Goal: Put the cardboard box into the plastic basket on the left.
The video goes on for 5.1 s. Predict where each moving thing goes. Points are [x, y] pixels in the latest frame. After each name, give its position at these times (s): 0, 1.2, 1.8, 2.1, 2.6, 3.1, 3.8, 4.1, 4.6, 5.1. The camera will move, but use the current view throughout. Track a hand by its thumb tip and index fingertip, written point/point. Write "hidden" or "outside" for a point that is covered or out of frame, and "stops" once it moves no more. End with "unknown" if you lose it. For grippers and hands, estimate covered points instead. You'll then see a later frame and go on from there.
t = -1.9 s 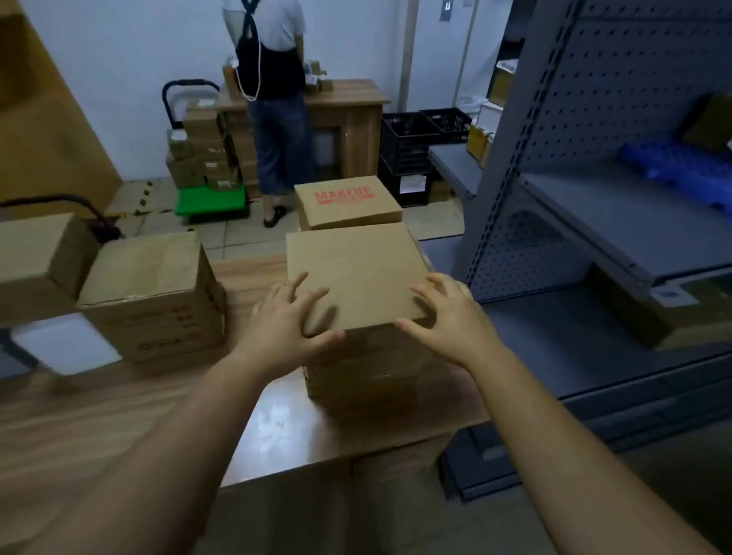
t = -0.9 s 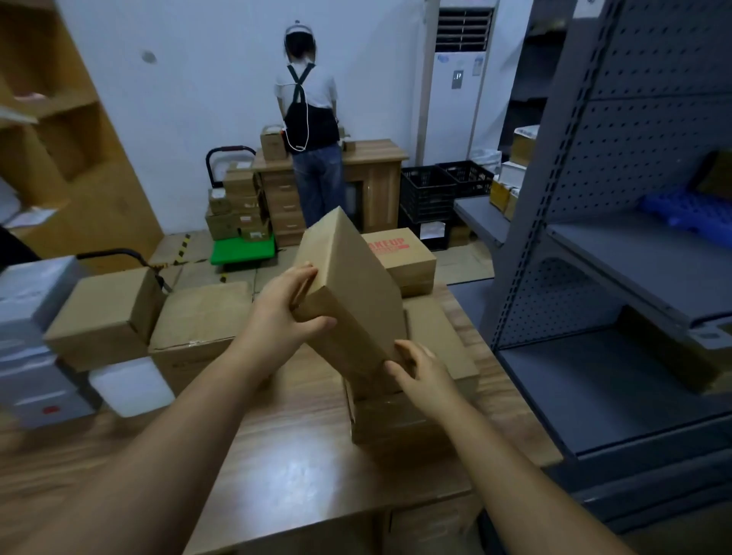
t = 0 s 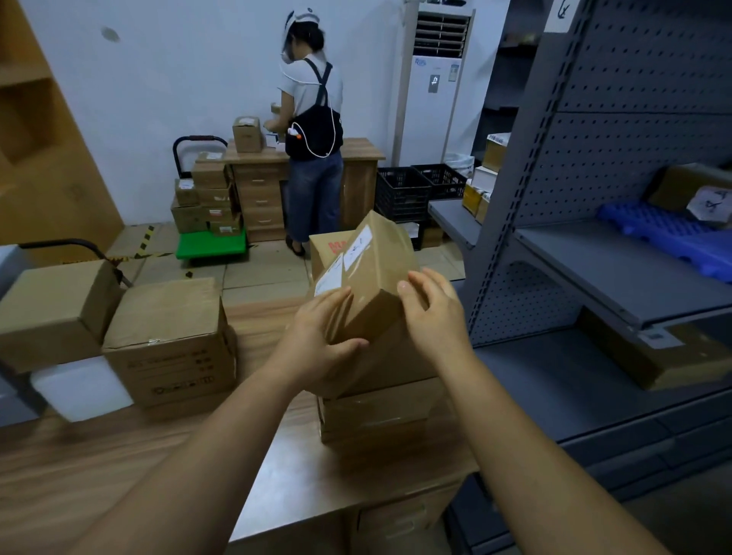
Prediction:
cardboard box with shipping label and handwritten note at upper right: [364, 292] [362, 321] [262, 176] [235, 159] [222, 173] [118, 162] hidden hidden hidden hidden
left hand: [364, 337]/[347, 282] [329, 367]/[305, 324] [218, 283]/[153, 208] [189, 276]/[118, 193] [174, 289]/[109, 207] [88, 291]/outside unknown
right hand: [403, 279]/[411, 268] [401, 366]/[410, 328] [309, 276]/[357, 206] [291, 267]/[342, 189] [274, 282]/[333, 201] [206, 266]/[245, 172] unknown

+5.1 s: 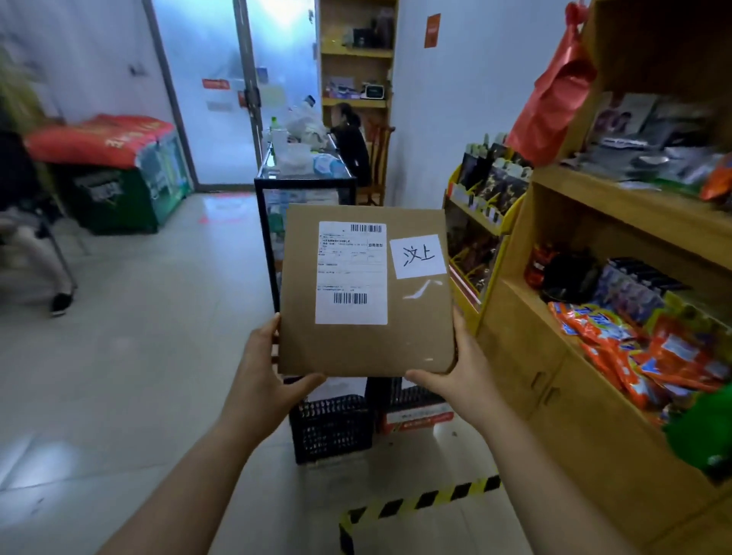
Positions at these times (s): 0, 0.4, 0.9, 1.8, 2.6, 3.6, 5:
cardboard box with shipping label and handwritten note at upper right: [366, 292] [344, 270] [422, 262] [352, 270] [331, 282] [322, 315] [324, 349]
left hand: [323, 376]/[289, 314] [310, 336]/[279, 287] [393, 311]/[367, 270] [335, 312]/[311, 281] [307, 307]/[287, 284] [308, 325]/[294, 313] [313, 367]/[299, 352]
right hand: [400, 371]/[449, 293] [376, 328]/[414, 270] [453, 310]/[486, 264] [388, 303]/[406, 262] [352, 297]/[374, 271] [339, 322]/[356, 307] [340, 362]/[350, 344]

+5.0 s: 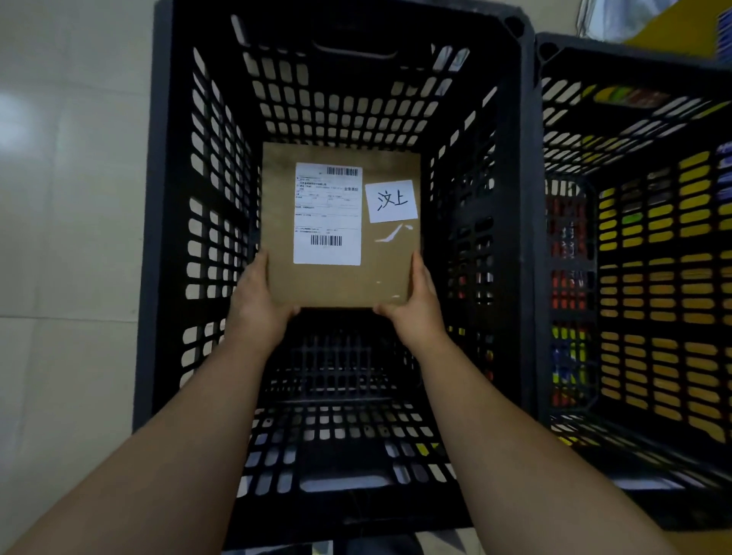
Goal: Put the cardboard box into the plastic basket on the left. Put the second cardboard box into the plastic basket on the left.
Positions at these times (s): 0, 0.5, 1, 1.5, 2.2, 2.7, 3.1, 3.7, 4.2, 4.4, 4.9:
cardboard box with shipping label and handwritten note at upper right: [341, 227] [339, 204] [338, 200] [341, 204] [341, 204] [341, 204] hidden hidden hidden hidden hidden
left hand: [297, 310]/[264, 245] [298, 278]/[262, 231] [306, 257]/[264, 212] [308, 258]/[268, 213] [322, 295]/[295, 196] unknown
right hand: [377, 310]/[417, 249] [373, 280]/[413, 233] [369, 263]/[409, 221] [367, 264]/[407, 220] [437, 284]/[464, 194] unknown

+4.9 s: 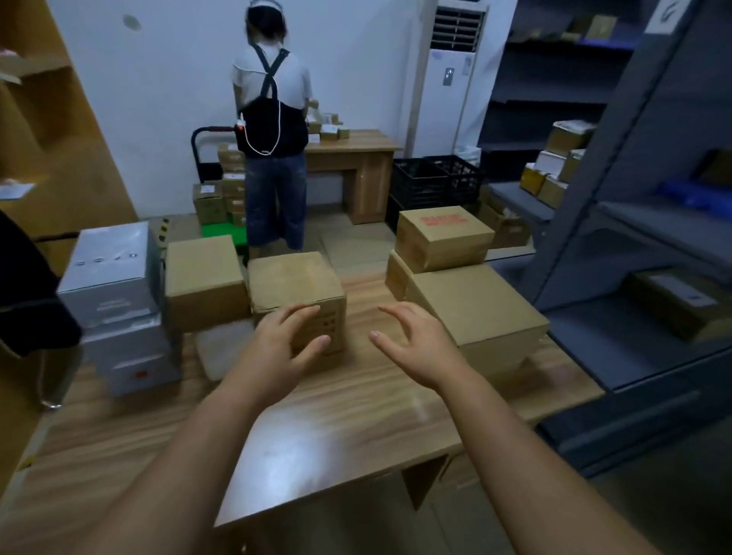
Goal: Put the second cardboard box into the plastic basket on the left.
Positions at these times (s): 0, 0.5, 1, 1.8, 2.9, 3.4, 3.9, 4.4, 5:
cardboard box with shipping label and handwritten note at lower right: [478, 312] [478, 312] [462, 309] [434, 296] [467, 297] [462, 315] [457, 317] [403, 247] [353, 189]
left hand: [328, 337]/[320, 303] [477, 324]/[462, 298] [462, 344]/[448, 321] [445, 314]/[426, 261] [469, 330]/[441, 305] [459, 341]/[435, 317] [441, 356]/[414, 319] [381, 312]/[346, 260] [322, 273]/[270, 206]
right hand: [371, 331]/[377, 302] [505, 323]/[503, 306] [503, 334]/[502, 312] [471, 350]/[470, 330] [525, 285]/[524, 280] [504, 331]/[507, 313] [502, 346]/[503, 315] [453, 299]/[478, 243] [403, 265]/[447, 192]

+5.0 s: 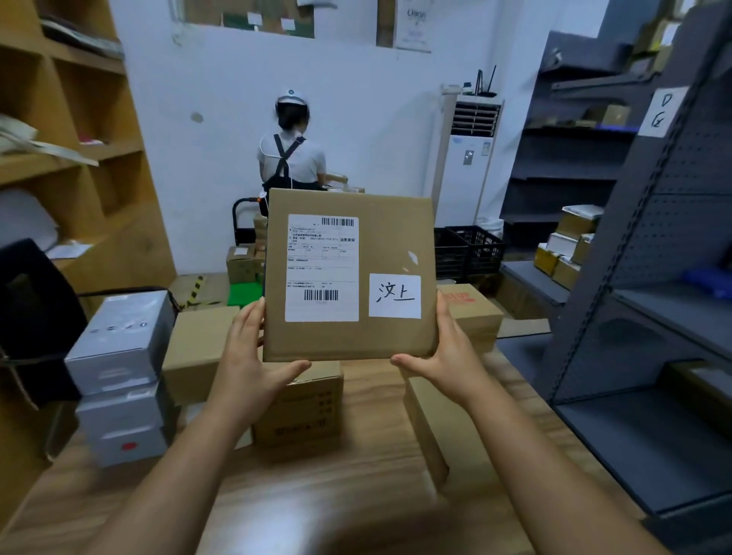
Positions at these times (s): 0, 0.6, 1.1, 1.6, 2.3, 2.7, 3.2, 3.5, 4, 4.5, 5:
cardboard box with shipping label and handwritten note at lower right: [350, 276] [367, 273] [242, 313] hidden hidden hidden hidden hidden hidden hidden hidden
left hand: [308, 361]/[264, 294] [327, 360]/[279, 293] [214, 439]/[122, 377] unknown
right hand: [391, 357]/[440, 284] [408, 351]/[453, 277] [313, 386]/[332, 293] unknown

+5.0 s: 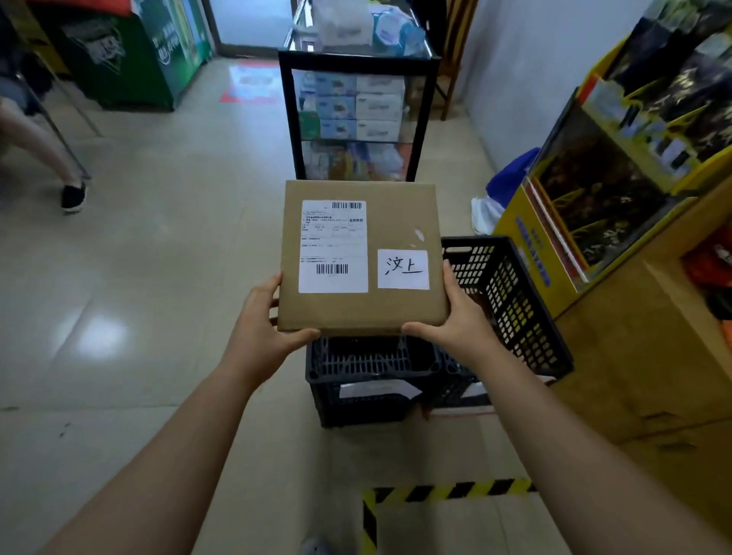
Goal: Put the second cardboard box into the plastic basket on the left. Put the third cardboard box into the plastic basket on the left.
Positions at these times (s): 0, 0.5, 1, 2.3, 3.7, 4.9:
cardboard box with shipping label and handwritten note at lower right: [363, 257] [381, 246] [382, 246] [363, 283] [361, 282] [371, 240]
left hand: [319, 332]/[284, 272] [344, 307]/[316, 261] [355, 294]/[330, 262] [345, 318]/[333, 299] [348, 312]/[329, 296] [466, 187]/[474, 158]
right hand: [402, 325]/[448, 256] [411, 302]/[445, 252] [405, 290]/[427, 255] [382, 316]/[395, 293] [376, 312]/[393, 291] [494, 211]/[521, 190]

